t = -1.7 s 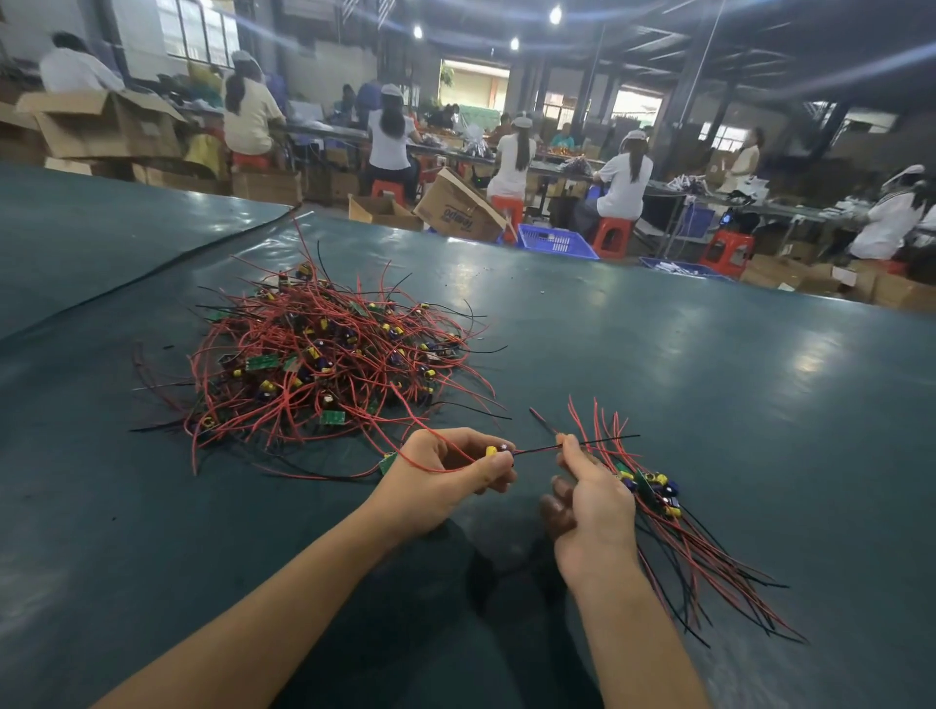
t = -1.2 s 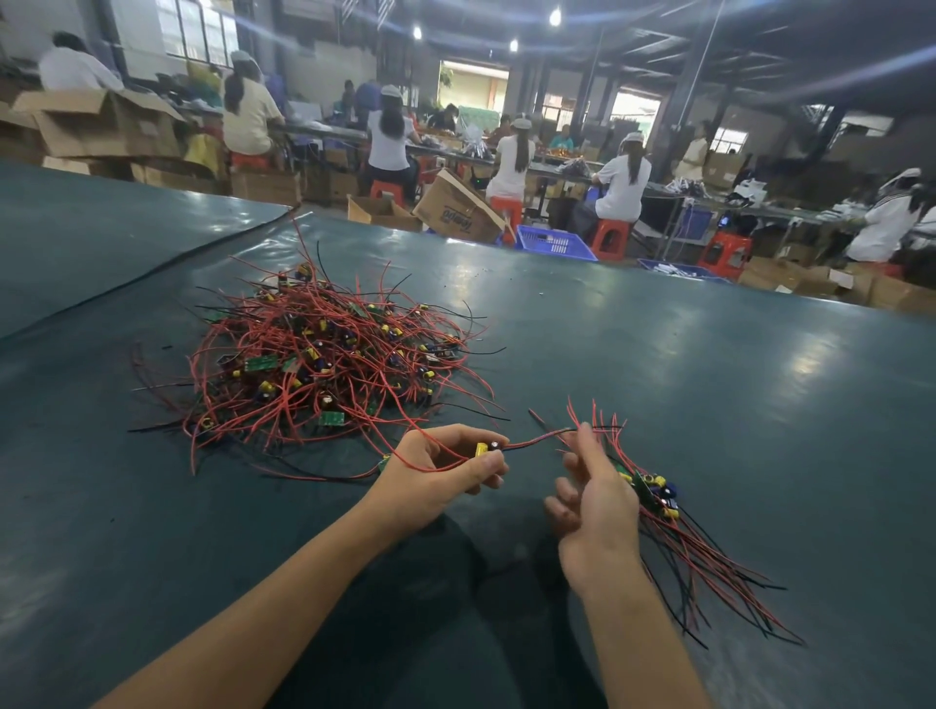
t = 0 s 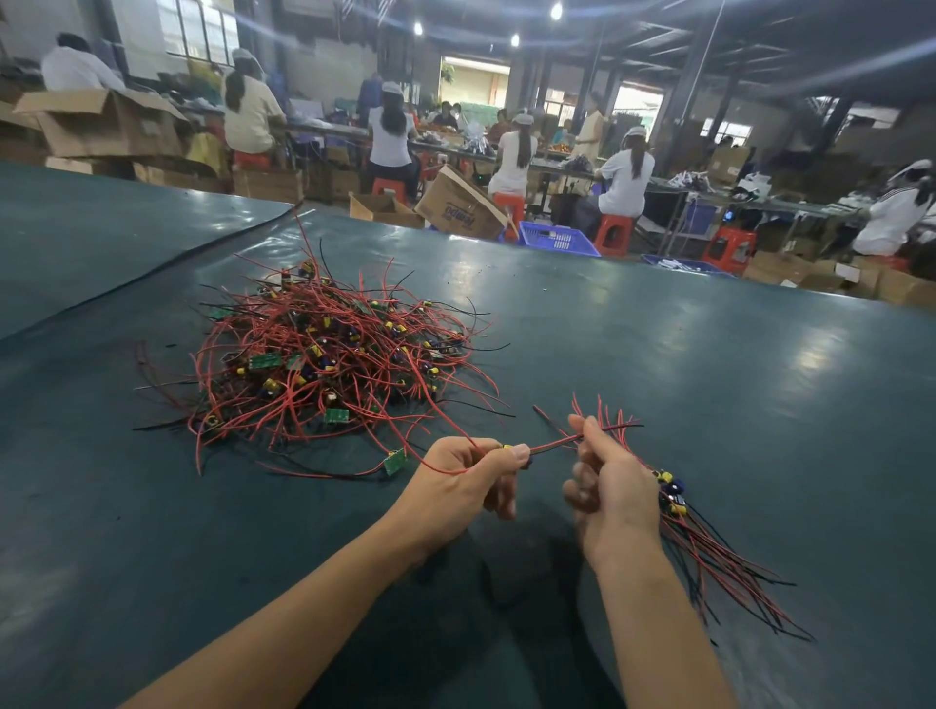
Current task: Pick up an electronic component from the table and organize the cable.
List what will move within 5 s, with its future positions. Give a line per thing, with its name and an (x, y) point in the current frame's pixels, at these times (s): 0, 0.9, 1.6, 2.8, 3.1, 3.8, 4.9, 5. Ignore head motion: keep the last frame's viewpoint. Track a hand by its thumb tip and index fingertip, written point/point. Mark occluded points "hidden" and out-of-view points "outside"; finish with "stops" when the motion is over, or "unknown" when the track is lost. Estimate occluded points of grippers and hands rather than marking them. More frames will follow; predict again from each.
small circuit board with red and black wires: (515, 456) (440, 394) (484, 463) (500, 453) (428, 403) (486, 450) (573, 452) (578, 446)
left hand: (531, 446)/(521, 495) (433, 378)/(465, 409) (500, 440)/(491, 490) (509, 434)/(483, 491) (439, 385)/(429, 441) (508, 436)/(498, 502) (455, 444)/(439, 429) (437, 446)/(421, 426)
right hand: (579, 421)/(564, 420) (605, 407)/(575, 406) (492, 435)/(463, 449) (588, 425)/(573, 421) (680, 439)/(667, 432) (540, 431)/(527, 447) (577, 426)/(549, 438) (586, 421)/(561, 447)

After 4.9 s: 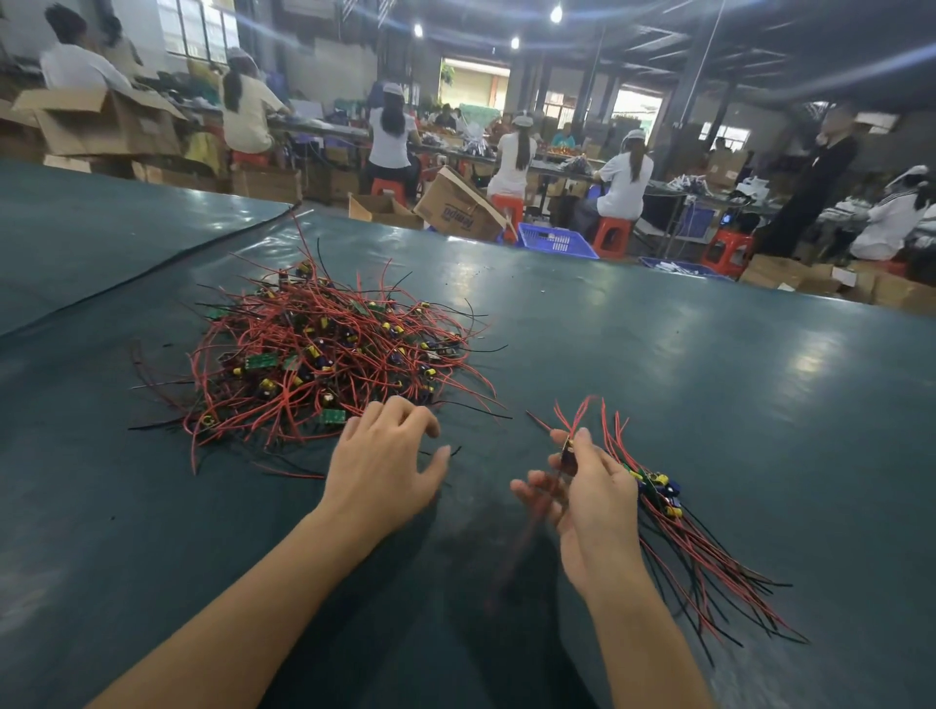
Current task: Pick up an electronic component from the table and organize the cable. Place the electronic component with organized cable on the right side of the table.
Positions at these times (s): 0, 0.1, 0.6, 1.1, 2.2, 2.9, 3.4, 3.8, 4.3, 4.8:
small circuit board with red and black wires: (569, 455) (574, 448) (568, 483) hidden hidden hidden hidden hidden hidden hidden
small circuit board with red and black wires: hidden hidden (421, 446) (484, 460) (505, 462) (497, 452) (496, 460) (500, 478) (489, 465) (493, 480)
left hand: (451, 446)/(436, 431) (433, 447)/(418, 427) (441, 441)/(439, 436) (505, 465)/(495, 457) (503, 442)/(497, 467) (499, 431)/(496, 469) (509, 441)/(499, 486) (525, 469)/(502, 498) (514, 460)/(487, 490) (517, 475)/(493, 497)
right hand: (574, 428)/(545, 440) (582, 423)/(557, 449) (575, 448)/(589, 456) (504, 434)/(481, 448) (517, 436)/(506, 445) (513, 431)/(495, 445) (508, 434)/(481, 449) (536, 443)/(509, 449) (576, 432)/(549, 440) (531, 439)/(509, 448)

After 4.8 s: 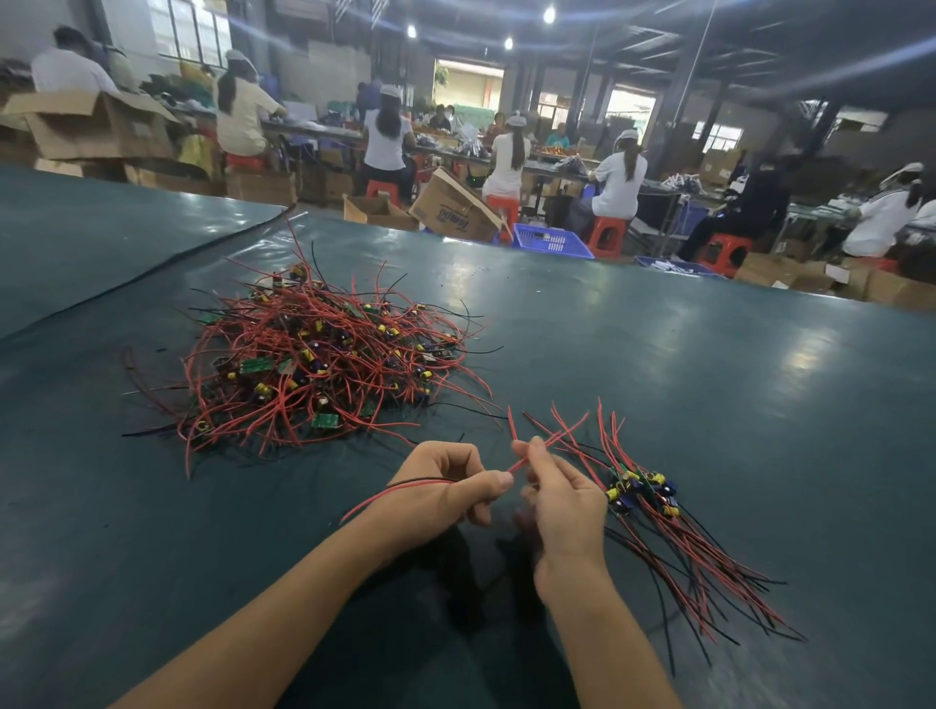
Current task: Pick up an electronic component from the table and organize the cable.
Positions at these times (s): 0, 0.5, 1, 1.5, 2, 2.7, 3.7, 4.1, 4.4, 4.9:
small circuit board with red and black wires: (490, 481) (493, 463) (465, 418) (503, 479) (513, 451) (500, 457) (504, 475) (485, 467) (491, 465) (574, 448)
left hand: (514, 476)/(491, 498) (518, 457)/(498, 485) (466, 413)/(468, 426) (517, 461)/(517, 485) (513, 465)/(511, 487) (513, 438)/(507, 517) (522, 457)/(503, 533) (516, 455)/(481, 522) (507, 436)/(492, 510) (440, 407)/(457, 462)
right hand: (528, 440)/(506, 448) (611, 427)/(589, 426) (624, 416)/(581, 423) (500, 430)/(466, 456) (517, 435)/(504, 447) (526, 429)/(509, 435) (528, 426)/(494, 445) (590, 418)/(551, 426) (502, 433)/(462, 488) (596, 434)/(578, 478)

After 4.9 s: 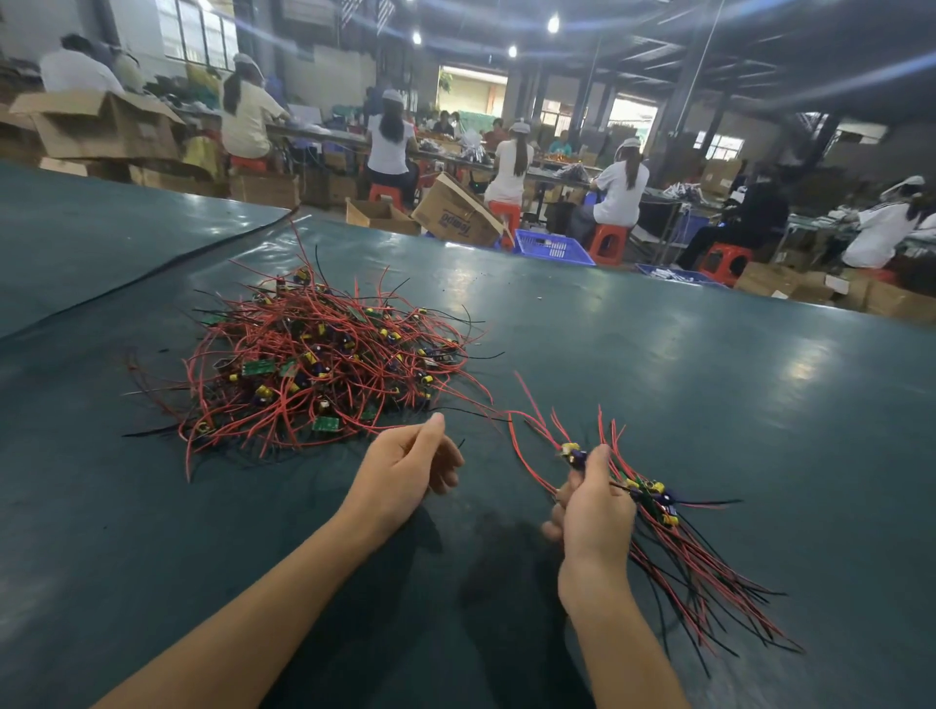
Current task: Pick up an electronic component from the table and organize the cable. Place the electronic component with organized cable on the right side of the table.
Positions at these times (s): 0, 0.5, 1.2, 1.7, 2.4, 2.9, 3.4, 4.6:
small circuit board with red and black wires: (575, 456) (621, 473) (613, 485) (630, 487) hidden hidden hidden hidden
small circuit board with red and black wires: (328, 424) (334, 421) (342, 417) (453, 469) (487, 482) (486, 463) (487, 458) (488, 471)
left hand: (442, 413)/(458, 469) (368, 446)/(381, 414) (358, 434)/(369, 409) (478, 472)/(485, 446) (487, 445)/(455, 504) (460, 424)/(473, 450) (489, 437)/(506, 488) (516, 457)/(503, 509)
right hand: (597, 443)/(579, 486) (643, 467)/(607, 479) (615, 458)/(593, 454) (582, 443)/(559, 448) (515, 441)/(493, 459) (531, 444)/(515, 455) (528, 436)/(508, 448) (524, 438)/(501, 444)

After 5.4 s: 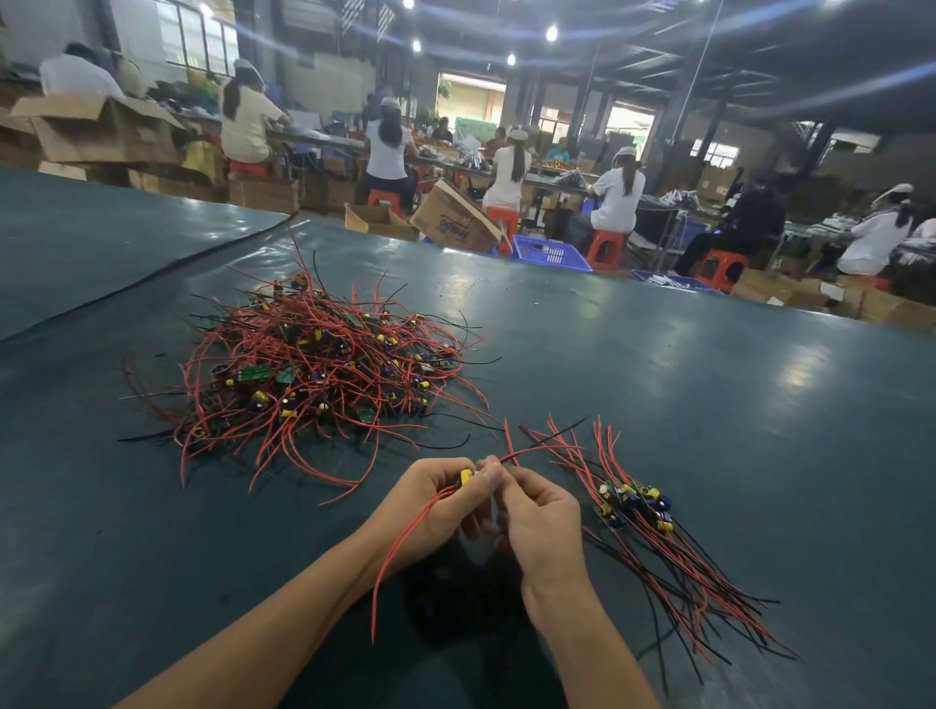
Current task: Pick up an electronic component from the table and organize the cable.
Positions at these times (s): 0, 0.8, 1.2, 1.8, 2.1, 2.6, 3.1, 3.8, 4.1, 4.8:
small circuit board with red and black wires: (468, 478) (443, 449) (465, 468) (451, 469) (451, 465) (421, 414) (453, 468) (465, 463) (461, 464) (473, 464)
left hand: (505, 462)/(496, 505) (461, 421)/(460, 475) (477, 436)/(491, 499) (457, 451)/(455, 492) (465, 441)/(466, 493) (429, 400)/(449, 425) (481, 438)/(457, 497) (481, 439)/(490, 485) (472, 439)/(467, 493) (487, 442)/(497, 492)
right hand: (484, 458)/(471, 468) (571, 437)/(560, 456) (494, 448)/(478, 464) (570, 447)/(551, 447) (585, 440)/(563, 436) (548, 432)/(526, 434) (490, 443)/(450, 469) (473, 458)/(453, 466) (552, 439)/(542, 440) (485, 448)/(473, 452)

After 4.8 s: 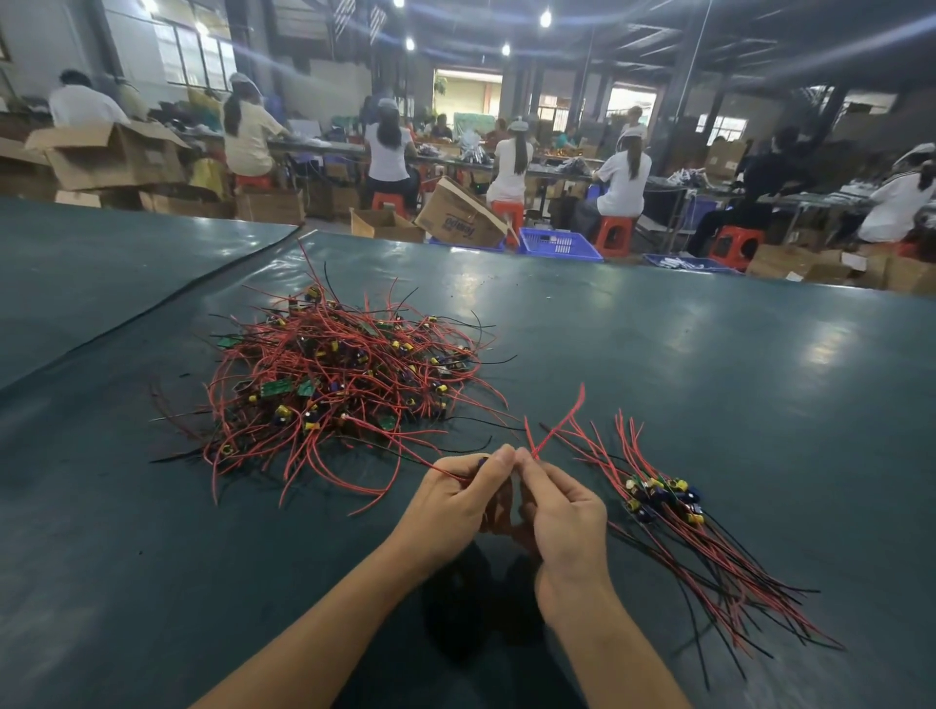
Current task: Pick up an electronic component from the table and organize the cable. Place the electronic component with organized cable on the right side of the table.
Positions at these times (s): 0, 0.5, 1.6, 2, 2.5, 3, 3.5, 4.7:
small circuit board with red and black wires: hidden hidden hidden hidden (497, 444) (542, 433) (499, 459) (500, 461)
left hand: (511, 446)/(525, 494) (511, 433)/(501, 505) (407, 446)/(406, 429) (460, 436)/(469, 419) (507, 467)/(519, 464) (424, 414)/(452, 431) (510, 447)/(516, 459) (518, 456)/(507, 478)
right hand: (509, 450)/(498, 455) (611, 424)/(597, 429) (593, 468)/(581, 467) (550, 451)/(528, 452) (516, 443)/(473, 462) (546, 435)/(522, 444) (517, 443)/(500, 446) (521, 445)/(505, 450)

